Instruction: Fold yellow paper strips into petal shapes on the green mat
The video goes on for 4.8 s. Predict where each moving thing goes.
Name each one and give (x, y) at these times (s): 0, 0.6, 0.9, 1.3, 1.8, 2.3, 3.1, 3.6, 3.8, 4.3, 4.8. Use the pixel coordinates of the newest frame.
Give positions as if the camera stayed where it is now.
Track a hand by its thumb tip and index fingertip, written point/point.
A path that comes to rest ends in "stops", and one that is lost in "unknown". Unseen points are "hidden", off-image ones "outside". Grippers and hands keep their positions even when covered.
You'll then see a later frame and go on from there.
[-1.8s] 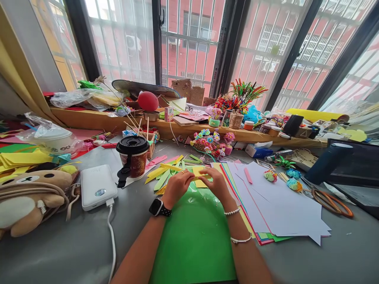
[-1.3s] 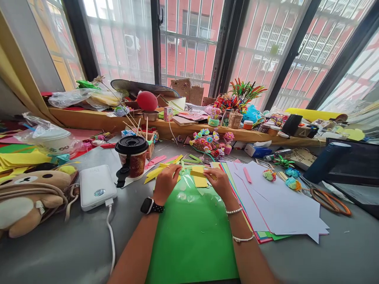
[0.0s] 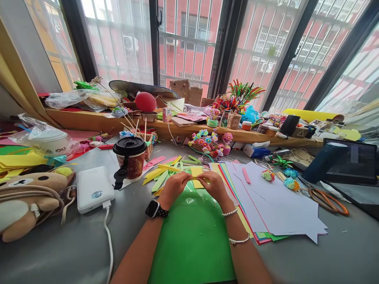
yellow paper strip: (194, 178) (194, 178) (195, 172) (195, 176) (198, 171) (198, 179) (198, 183) (196, 184) (196, 183) (192, 182) (190, 182)
left hand: (190, 178)/(193, 177) (191, 178)/(192, 178) (183, 173)/(185, 172) (188, 177)/(191, 176) (193, 176)/(194, 173) (202, 186)/(202, 181) (199, 179)/(200, 179) (199, 180)/(197, 180) (198, 179)/(197, 182) (195, 175)/(195, 178) (193, 173)/(195, 175)
right hand: (198, 179)/(196, 179) (200, 176)/(198, 173) (203, 175)/(200, 175) (203, 175)/(200, 175) (204, 171)/(200, 167) (199, 174)/(197, 173) (201, 174)/(198, 167) (200, 172)/(199, 168) (201, 173)/(198, 167) (200, 174)/(195, 169) (198, 177)/(192, 170)

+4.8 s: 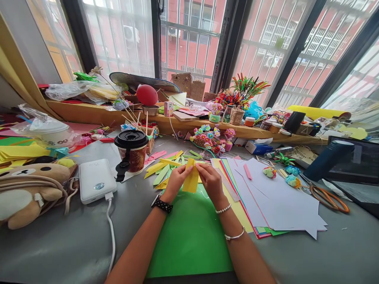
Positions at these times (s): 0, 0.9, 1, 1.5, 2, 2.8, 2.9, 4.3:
left hand: (194, 167)/(196, 170) (194, 167)/(193, 172) (196, 169)/(195, 174) (198, 173)/(198, 178) (199, 174)/(197, 179) stops
right hand: (199, 172)/(193, 164) (199, 171)/(194, 165) (202, 167)/(197, 164) (201, 169)/(199, 170) (200, 171)/(198, 172) (198, 169)/(200, 177) stops

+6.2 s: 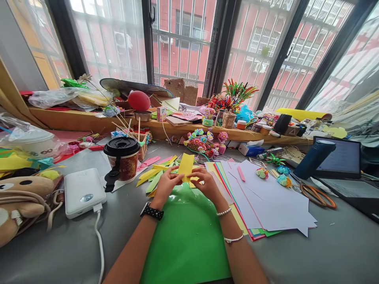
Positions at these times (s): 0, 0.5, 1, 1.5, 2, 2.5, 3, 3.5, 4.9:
left hand: (185, 174)/(180, 168) (189, 178)/(181, 165) (190, 182)/(184, 168) (190, 180)/(184, 169) stops
right hand: (192, 180)/(188, 177) (190, 180)/(190, 181) (190, 179)/(191, 180) (191, 177)/(193, 169) (191, 174)/(189, 178) (192, 173)/(191, 178) (193, 173)/(191, 179) (195, 170)/(190, 178) (192, 174)/(192, 179)

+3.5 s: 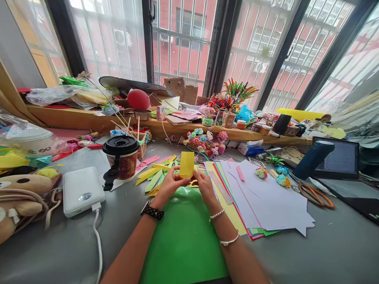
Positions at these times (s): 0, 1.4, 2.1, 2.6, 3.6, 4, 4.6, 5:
yellow paper strip: (187, 165) (186, 166) (181, 169) (183, 195) (187, 196) (187, 195) (188, 198) (189, 199)
left hand: (191, 180)/(184, 169) (190, 178)/(183, 170) (185, 173)/(182, 168) (191, 183)/(189, 188) (190, 179)/(190, 181) (189, 181)/(189, 183) (191, 183)/(190, 185) (191, 183)/(189, 186)
right hand: (194, 170)/(189, 177) (191, 173)/(191, 178) (192, 173)/(193, 177) (191, 182)/(194, 185) (191, 180)/(192, 183) (190, 180)/(192, 184) stops

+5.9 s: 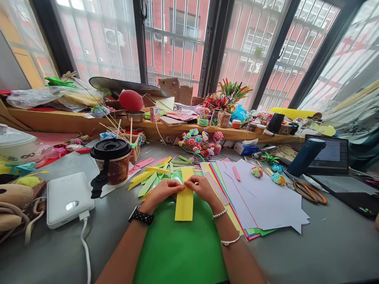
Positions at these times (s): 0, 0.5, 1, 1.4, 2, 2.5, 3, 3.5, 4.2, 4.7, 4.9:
yellow paper strip: (185, 204) (184, 203) (183, 202) (183, 201) (183, 199) (183, 201) (184, 197) (178, 192) (175, 192) (179, 181) (177, 183)
left hand: (186, 189)/(184, 191) (186, 188)/(184, 189) (184, 186)/(184, 188) (186, 185)/(186, 189) (183, 181)/(187, 187) (182, 182)/(186, 186) (183, 181)/(187, 183) (184, 181)/(185, 175) (182, 180)/(182, 176) (180, 178)/(178, 172) (180, 181)/(175, 171)
right hand: (185, 182)/(186, 187) (186, 178)/(188, 187) (186, 181)/(187, 184) (185, 180)/(187, 184) (185, 179)/(187, 182) (184, 180)/(186, 183) (186, 177)/(187, 181) (189, 175)/(188, 178) (188, 177)/(186, 176) (192, 173)/(191, 175) (189, 177)/(189, 178)

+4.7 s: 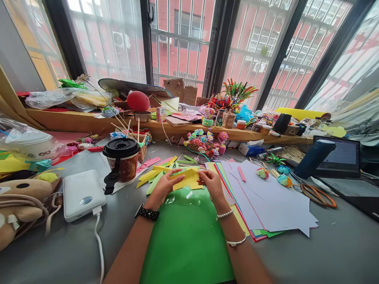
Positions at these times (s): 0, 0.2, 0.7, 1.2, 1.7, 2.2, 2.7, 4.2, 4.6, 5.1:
yellow paper strip: (185, 180) (183, 182) (186, 171) (185, 169) (187, 169) (187, 170) (187, 170) (183, 171) (181, 173) (176, 170)
left hand: (186, 177)/(184, 171) (186, 180)/(181, 170) (194, 179)/(187, 173) (191, 178)/(181, 167) (195, 181)/(186, 172) (196, 182)/(187, 173) (196, 182)/(188, 172) (195, 182)/(191, 175) (195, 182)/(192, 177) (189, 175)/(186, 172)
right hand: (198, 172)/(197, 174) (196, 176)/(195, 178) (198, 172)/(196, 176) (194, 177)/(193, 179) stops

